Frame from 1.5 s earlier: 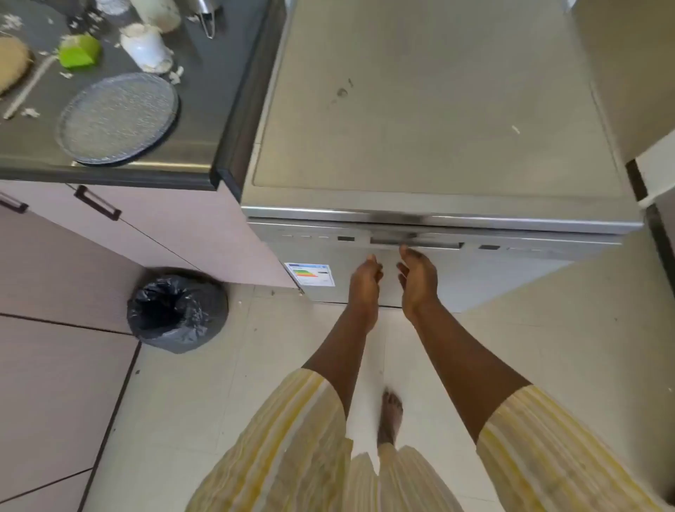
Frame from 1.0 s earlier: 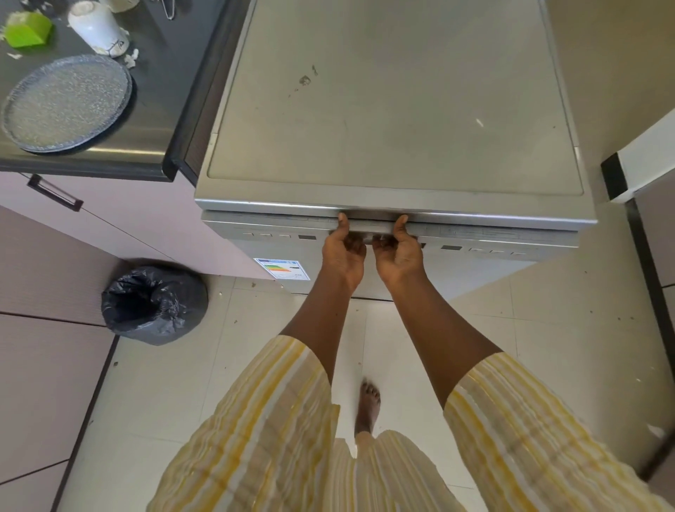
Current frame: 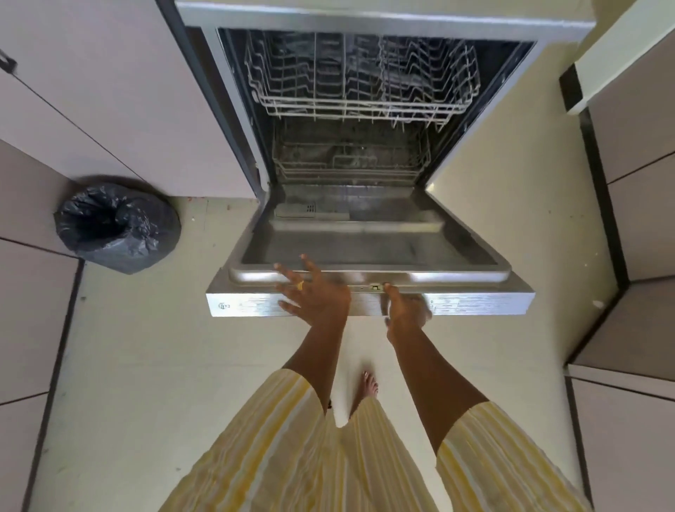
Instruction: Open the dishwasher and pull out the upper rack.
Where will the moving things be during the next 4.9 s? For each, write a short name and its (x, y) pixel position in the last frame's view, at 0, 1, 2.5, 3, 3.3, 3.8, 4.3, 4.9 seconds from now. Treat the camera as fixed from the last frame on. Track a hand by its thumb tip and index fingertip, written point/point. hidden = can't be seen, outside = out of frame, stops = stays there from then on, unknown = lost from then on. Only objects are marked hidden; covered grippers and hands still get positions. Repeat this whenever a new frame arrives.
dishwasher door: (369, 243) (348, 282) (354, 278) stops
upper wire dishwasher rack: (361, 74) hidden (355, 98) (360, 103) (363, 114) (368, 141) (360, 151) (358, 165)
left hand: (339, 278)/(299, 255) (339, 375)/(333, 348) (348, 129)/(344, 93) (340, 143)/(342, 107) (339, 161)/(341, 129) (340, 215)/(345, 187) (349, 233)/(348, 208) (352, 244)/(352, 213)
right hand: (385, 280)/(407, 296) (364, 369)/(360, 349) (371, 124)/(382, 98) (377, 136)/(383, 113) (379, 160)/(382, 137) (381, 211)/(384, 194) (382, 230)/(388, 214) (386, 238)/(393, 225)

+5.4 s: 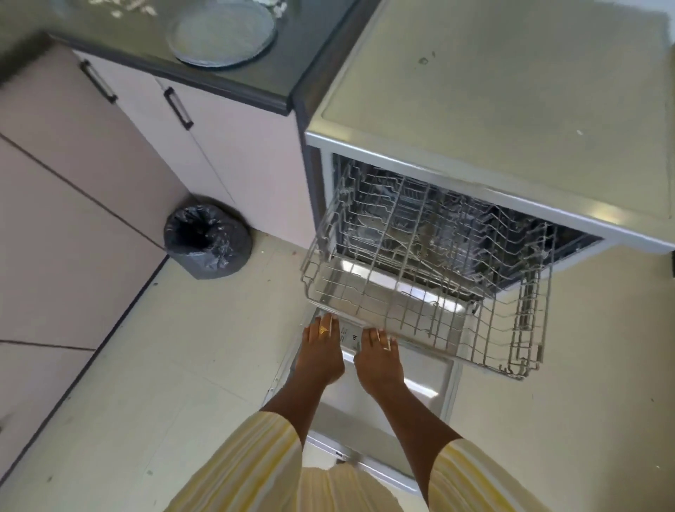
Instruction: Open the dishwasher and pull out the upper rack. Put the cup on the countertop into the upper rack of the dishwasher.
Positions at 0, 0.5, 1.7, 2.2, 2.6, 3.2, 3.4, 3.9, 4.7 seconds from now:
left hand: (336, 350)/(332, 310) (202, 344)/(195, 305) (24, 102)/outside outside outside outside outside outside outside
right hand: (359, 350)/(368, 323) (223, 326)/(236, 298) (33, 85)/(42, 56) (97, 1)/outside outside outside outside outside outside

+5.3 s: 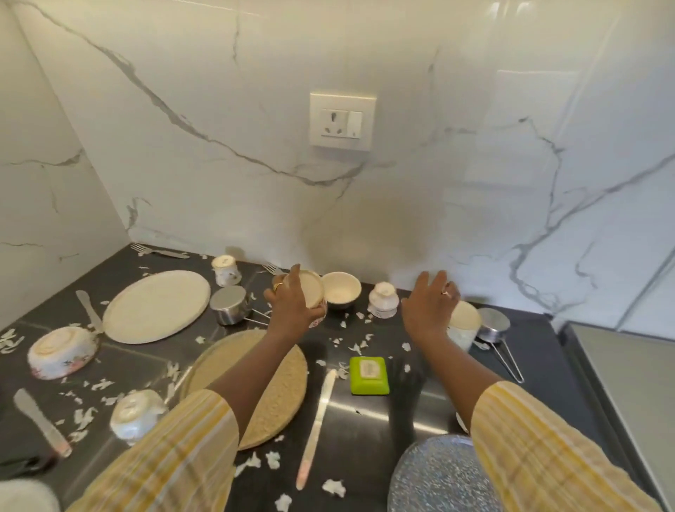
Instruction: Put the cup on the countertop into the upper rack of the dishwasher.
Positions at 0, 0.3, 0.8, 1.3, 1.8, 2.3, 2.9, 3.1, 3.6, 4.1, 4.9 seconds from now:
red floral mug: (309, 295) (321, 314) (328, 327) (307, 426) outside outside outside outside outside outside outside
cream mug with dark lattice pattern: (462, 325) (449, 333) (416, 325) (393, 431) outside outside outside outside outside outside outside
left hand: (324, 307)/(295, 266) (335, 327)/(310, 285) (341, 343)/(315, 295) (326, 454)/(292, 379) outside outside outside outside outside outside outside
right hand: (411, 299)/(428, 277) (428, 326)/(451, 306) (416, 304)/(429, 307) (414, 406)/(402, 417) outside outside outside outside outside outside outside

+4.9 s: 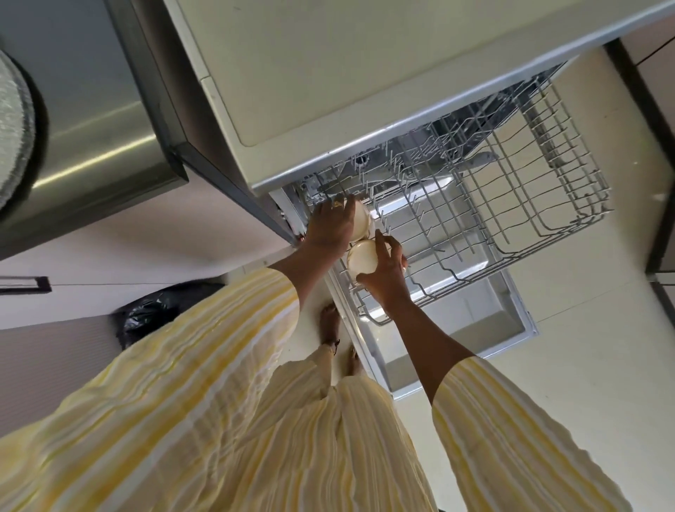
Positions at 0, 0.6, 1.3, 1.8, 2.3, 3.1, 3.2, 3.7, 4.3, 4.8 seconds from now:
left hand: (340, 230)/(350, 189) (258, 310)/(248, 276) outside outside outside outside outside outside outside outside
right hand: (355, 278)/(376, 232) (291, 309)/(289, 268) outside outside outside outside outside outside outside outside

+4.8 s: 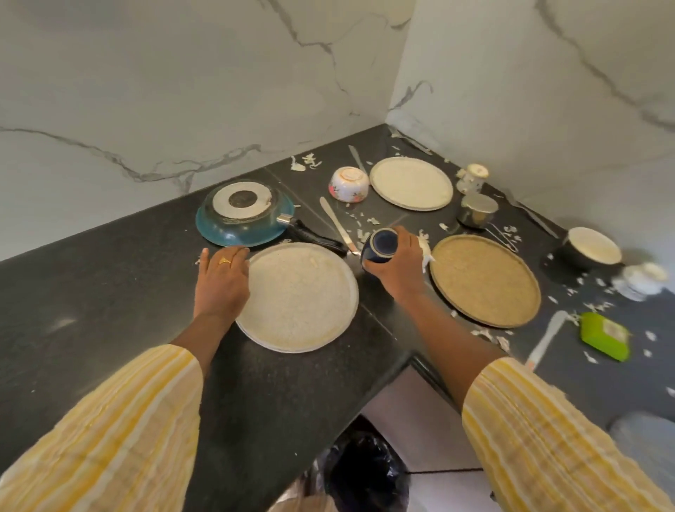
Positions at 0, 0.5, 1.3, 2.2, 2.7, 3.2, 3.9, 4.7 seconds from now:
dark blue mug: (380, 247) (483, 394) outside outside outside outside outside outside
left hand: (243, 261)/(243, 247) (414, 398)/(418, 367) outside outside unknown
right hand: (363, 260)/(394, 228) (466, 430)/(509, 379) outside outside unknown

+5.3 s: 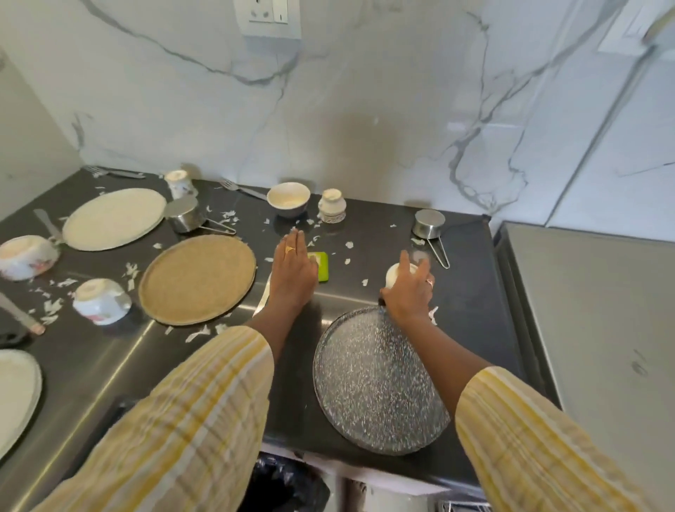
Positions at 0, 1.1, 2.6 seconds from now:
white rounded teacup: (401, 278) (395, 237) outside
small white footed teacup: (331, 206) (339, 198) outside
left hand: (311, 254)/(297, 229) (347, 207)/(330, 185) outside
right hand: (384, 289)/(404, 254) (383, 248)/(396, 218) outside

